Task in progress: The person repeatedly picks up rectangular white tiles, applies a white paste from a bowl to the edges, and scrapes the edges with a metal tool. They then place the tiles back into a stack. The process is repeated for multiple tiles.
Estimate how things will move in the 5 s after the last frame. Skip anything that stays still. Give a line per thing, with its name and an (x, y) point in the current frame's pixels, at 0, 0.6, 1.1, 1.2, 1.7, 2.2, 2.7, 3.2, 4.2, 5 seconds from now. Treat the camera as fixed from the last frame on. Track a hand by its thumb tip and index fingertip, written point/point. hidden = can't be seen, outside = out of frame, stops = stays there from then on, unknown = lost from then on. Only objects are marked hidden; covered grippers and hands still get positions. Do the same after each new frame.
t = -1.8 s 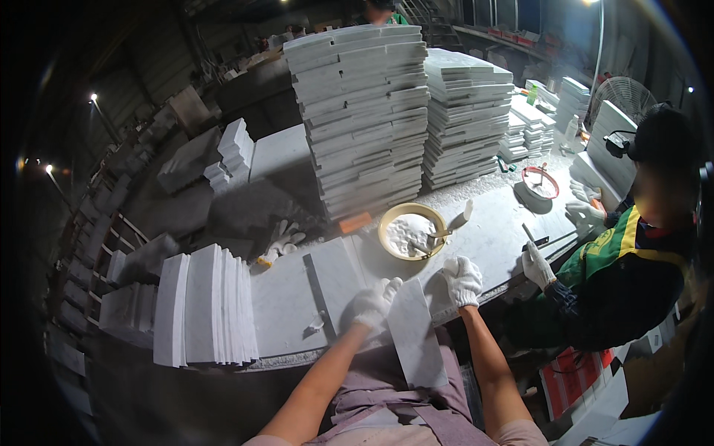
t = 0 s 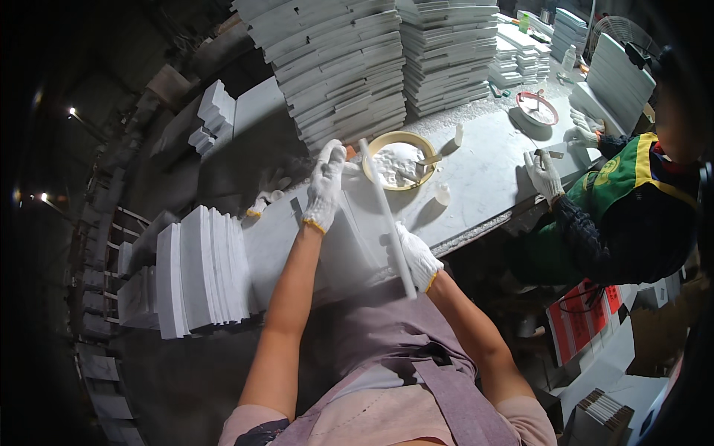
rectangular white marble tile: (387, 220) (353, 269) (345, 269) (340, 258) (317, 225) (297, 212) (297, 194) (300, 187) (311, 164) (314, 159)
flat metal scraper blade: (406, 177) (406, 177) (406, 177) (406, 177) (406, 177) (406, 177) (405, 172) (399, 168) (383, 172) (386, 173)
left hand: (338, 154)/(345, 151) (343, 257)/(332, 249) (340, 272)/(333, 251) (334, 261)/(329, 242) (327, 230)/(344, 214) (316, 224)/(331, 212) (312, 209)/(328, 196) (315, 199)/(330, 188) (330, 177)/(345, 173) (329, 170)/(339, 168)
right hand: (401, 226)/(387, 244) (372, 275)/(374, 279) (364, 278)/(362, 283) (357, 276)/(359, 281) (396, 280)/(393, 273) (415, 210)/(410, 199) (408, 173)/(415, 162) (409, 171)/(410, 172) (389, 176)/(387, 173) (393, 177)/(393, 173)

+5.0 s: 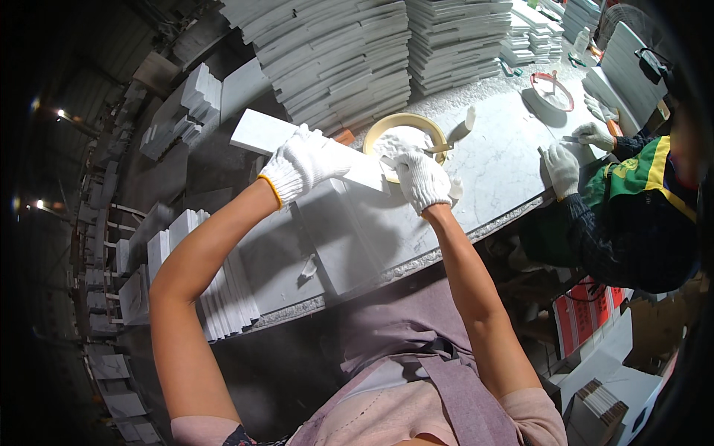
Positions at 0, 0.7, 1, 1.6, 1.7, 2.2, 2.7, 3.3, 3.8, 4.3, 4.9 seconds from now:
rectangular white marble tile: (308, 151) (319, 219) (345, 262) stops
flat metal scraper blade: (390, 163) (451, 256) (441, 258) (438, 235) (434, 226) (395, 216) (388, 220) (386, 220) (390, 217) (389, 215) (444, 259)
left hand: (326, 163)/(338, 159) (321, 227)/(327, 200) (343, 262)/(345, 246) (341, 248)/(322, 226) (356, 250)/(337, 221) (383, 262)/(360, 226) stops
right hand: (398, 167)/(398, 162) (453, 268)/(450, 265) (446, 273)/(440, 270) (443, 257)/(447, 238) (441, 247)/(447, 230) (423, 219)/(412, 208) (415, 215)/(402, 209) (413, 219)/(404, 213) (415, 224)/(409, 215) (417, 222)/(409, 211) (460, 275)/(458, 262)

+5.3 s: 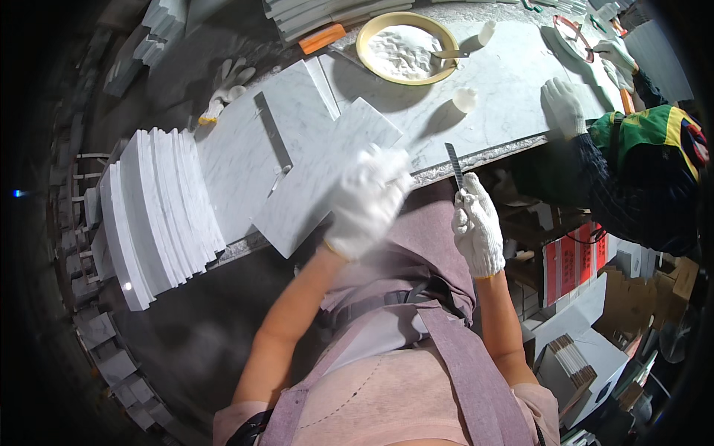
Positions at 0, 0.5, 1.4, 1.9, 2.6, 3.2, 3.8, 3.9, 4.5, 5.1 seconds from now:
rectangular white marble tile: (326, 176) (326, 176) (330, 173) (320, 167) (310, 177) (313, 179) (310, 180) (311, 179) (315, 172) (305, 166)
flat metal scraper blade: (454, 166) (428, 166) (448, 189) (425, 160) (380, 137) (382, 133) (383, 141) (387, 136) (433, 150) (354, 170)
left hand: (400, 181)/(400, 160) (420, 193)/(416, 180) (375, 172)/(356, 131) (350, 167)/(343, 136) (312, 185)/(336, 150) (319, 189)/(340, 151) (320, 190)/(340, 153) (321, 190)/(340, 153) (317, 177)/(340, 158) (301, 170)/(311, 156)
right hand: (466, 196)/(465, 176) (448, 195)/(455, 170) (449, 210)/(441, 202) (434, 179)/(431, 162) (395, 160)/(383, 147) (394, 155)/(385, 142) (398, 163)/(388, 149) (399, 160)/(387, 143) (441, 181)/(433, 153) (381, 159)/(363, 151)

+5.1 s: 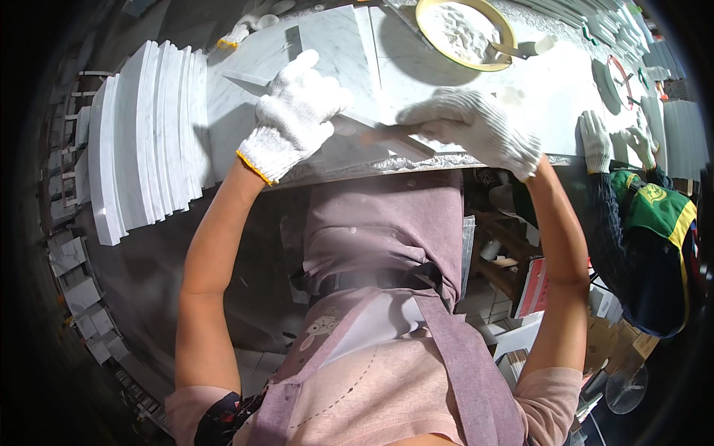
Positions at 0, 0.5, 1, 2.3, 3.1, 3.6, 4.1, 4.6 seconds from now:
rectangular white marble tile: (329, 114) (317, 110) (317, 109) (365, 119) stops
flat metal scraper blade: (388, 133) (403, 150) (402, 152) (439, 138) (417, 156) (426, 162) (414, 152) (431, 161)
left hand: (323, 117)/(338, 106) (323, 118)/(343, 105) (325, 117)/(346, 105) (406, 115)/(395, 114) (404, 117)/(396, 109) (413, 113)/(399, 109) (412, 118)/(397, 109) (416, 114)/(404, 107)
right hand: (422, 129)/(403, 116) (441, 143)/(420, 127) (442, 149)/(424, 138) (467, 157)/(456, 135) (456, 165)/(429, 148) (460, 166)/(435, 153) (452, 166)/(430, 151) (451, 174)/(440, 153)

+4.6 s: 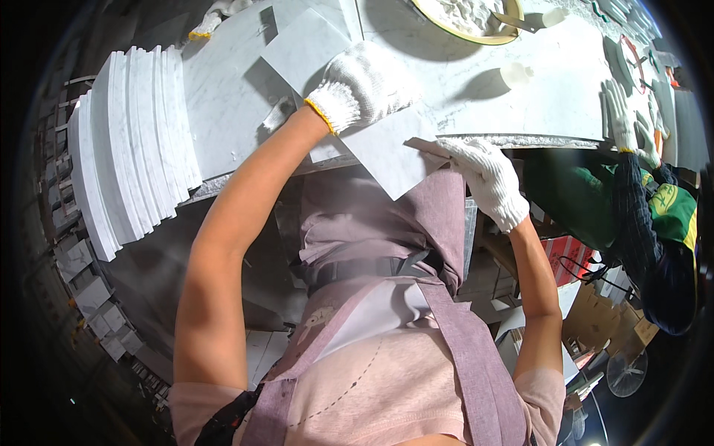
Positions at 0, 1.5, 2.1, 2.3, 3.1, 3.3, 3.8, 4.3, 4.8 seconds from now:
rectangular white marble tile: (353, 103) (359, 71) (333, 116) (336, 120) (348, 126) (352, 129) (346, 132) stops
flat metal scraper blade: (427, 147) (476, 126) (453, 96) (454, 102) (478, 179) (465, 187) (449, 184) (453, 133) (452, 134)
left hand: (409, 93)/(396, 86) (374, 46)/(356, 40) (326, 122)/(351, 92) (328, 130)/(351, 102) (363, 158)/(367, 109) (382, 175)/(374, 123) (392, 197)/(385, 188) (384, 159)/(399, 103) (376, 157)/(402, 106)
right hand: (450, 161)/(436, 139) (472, 166)/(476, 143) (456, 142)/(443, 109) (451, 145)/(445, 110) (465, 211)/(460, 187) (443, 209)/(437, 203) (438, 216)/(437, 206) (455, 170)/(459, 141) (452, 169)/(459, 137)

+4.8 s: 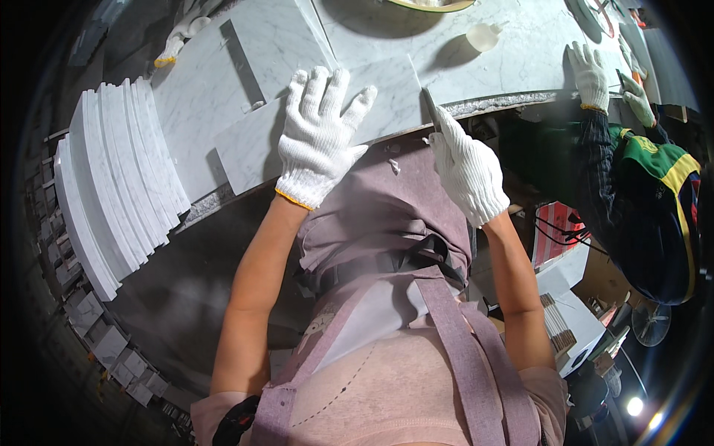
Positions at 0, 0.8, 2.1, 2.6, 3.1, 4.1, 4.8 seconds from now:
rectangular white marble tile: (320, 124) (324, 121) (335, 105) (339, 101) (307, 92) (294, 95) (294, 93)
flat metal scraper blade: (431, 107) (458, 133) (458, 138) (394, 127) (453, 81) (389, 97) (399, 100)
left hand: (359, 146)/(374, 88) (356, 146)/(373, 88) (337, 126)/(360, 75) (344, 124)/(368, 75) (324, 96)/(343, 76) (313, 98)/(340, 76) (330, 90)/(351, 69)
right hand: (438, 142)/(438, 108) (453, 158)/(449, 140) (447, 157)/(426, 157) (391, 159)/(377, 145) (470, 114)/(465, 81) (433, 81)/(412, 68) (444, 92)/(423, 74)

